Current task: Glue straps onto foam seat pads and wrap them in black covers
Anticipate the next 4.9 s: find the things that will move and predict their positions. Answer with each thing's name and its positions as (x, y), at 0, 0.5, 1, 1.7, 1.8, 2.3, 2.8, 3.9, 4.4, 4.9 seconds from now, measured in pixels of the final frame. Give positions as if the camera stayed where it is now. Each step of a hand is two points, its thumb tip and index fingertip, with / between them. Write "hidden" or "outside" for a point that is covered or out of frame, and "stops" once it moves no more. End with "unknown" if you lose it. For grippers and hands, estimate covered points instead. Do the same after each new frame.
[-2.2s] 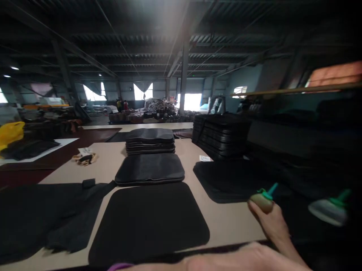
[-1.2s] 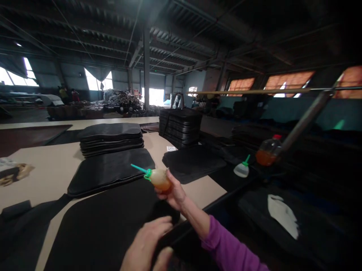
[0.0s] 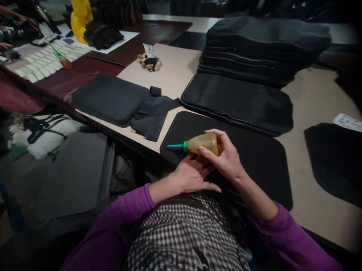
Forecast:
amber glue bottle with green nozzle: (201, 144) (191, 141) (200, 118) (319, 151) (335, 160) outside outside (196, 153) (211, 164) (266, 191)
left hand: (221, 193)/(218, 163) (218, 192)/(214, 163) (218, 190)/(216, 161) (214, 186)/(218, 163) (213, 185)/(218, 163) (211, 181)/(220, 163) (213, 184)/(220, 163) (179, 130)/(182, 135) (184, 128)/(185, 132) (169, 125)/(173, 118)
right hand: (199, 149)/(206, 133) (187, 148)/(192, 131) (193, 120)/(203, 110) (305, 147)/(332, 145) (321, 154)/(351, 154) outside outside (190, 153)/(201, 145) (215, 164)/(213, 153) (272, 192)/(269, 175)

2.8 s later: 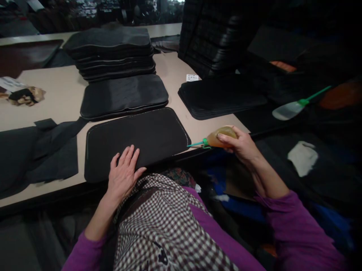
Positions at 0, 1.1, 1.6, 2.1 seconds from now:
amber glue bottle with green nozzle: (221, 138) (109, 158) (121, 158) (161, 148)
left hand: (144, 168)/(140, 149) (84, 150)/(99, 150) (90, 144)/(101, 145) (64, 153)/(72, 143)
right hand: (217, 135)/(219, 132) (100, 163)/(111, 148) (118, 157)/(122, 147) (159, 147)/(160, 136)

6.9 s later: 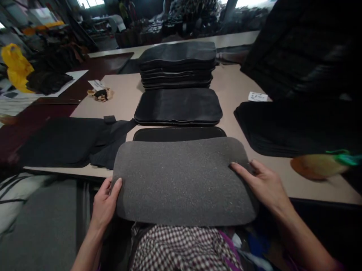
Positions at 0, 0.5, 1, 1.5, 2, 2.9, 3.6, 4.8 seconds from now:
grey speckled foam pad: (184, 181) (185, 166) (185, 156) (184, 157) (181, 154) (181, 159) stops
left hand: (122, 179)/(121, 179) (130, 160)/(127, 163) (134, 154)/(131, 156) (135, 154)/(131, 155) (136, 154)/(128, 146) (181, 173)/(176, 153) (186, 166)/(176, 149) (170, 173)/(170, 155)

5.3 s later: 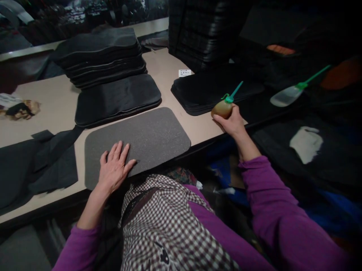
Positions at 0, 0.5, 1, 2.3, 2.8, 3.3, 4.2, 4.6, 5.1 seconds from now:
amber glue bottle with green nozzle: (223, 109) (223, 109) (223, 109) hidden hidden (100, 141) (60, 160) (68, 146) (88, 129)
right hand: (213, 117)/(228, 104) (161, 152)/(166, 129) (173, 156)/(180, 136) unknown

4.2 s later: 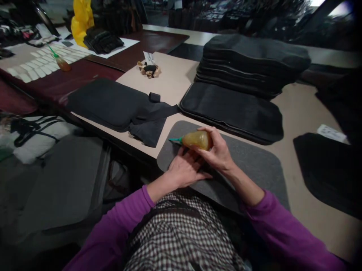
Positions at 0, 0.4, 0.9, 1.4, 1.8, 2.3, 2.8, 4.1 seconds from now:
amber glue bottle with green nozzle: (196, 140) (200, 130) (222, 127) (277, 147) (347, 177) outside (321, 165) (255, 180)
right hand: (190, 146)/(198, 131) (195, 136)/(202, 124) (211, 130)/(222, 120) (254, 147)/(269, 138) (307, 170)/(333, 165) (355, 199)/outside (303, 159)/(314, 154) (250, 170)/(248, 163)

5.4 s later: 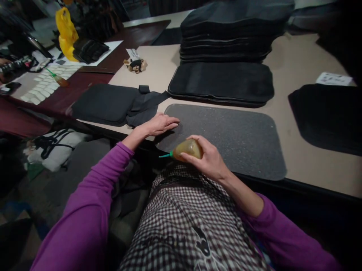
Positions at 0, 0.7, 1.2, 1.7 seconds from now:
amber glue bottle with green nozzle: (187, 150) (235, 160) (317, 187) outside
right hand: (181, 154)/(186, 141) (224, 165)/(231, 148) (303, 191)/(317, 171) outside

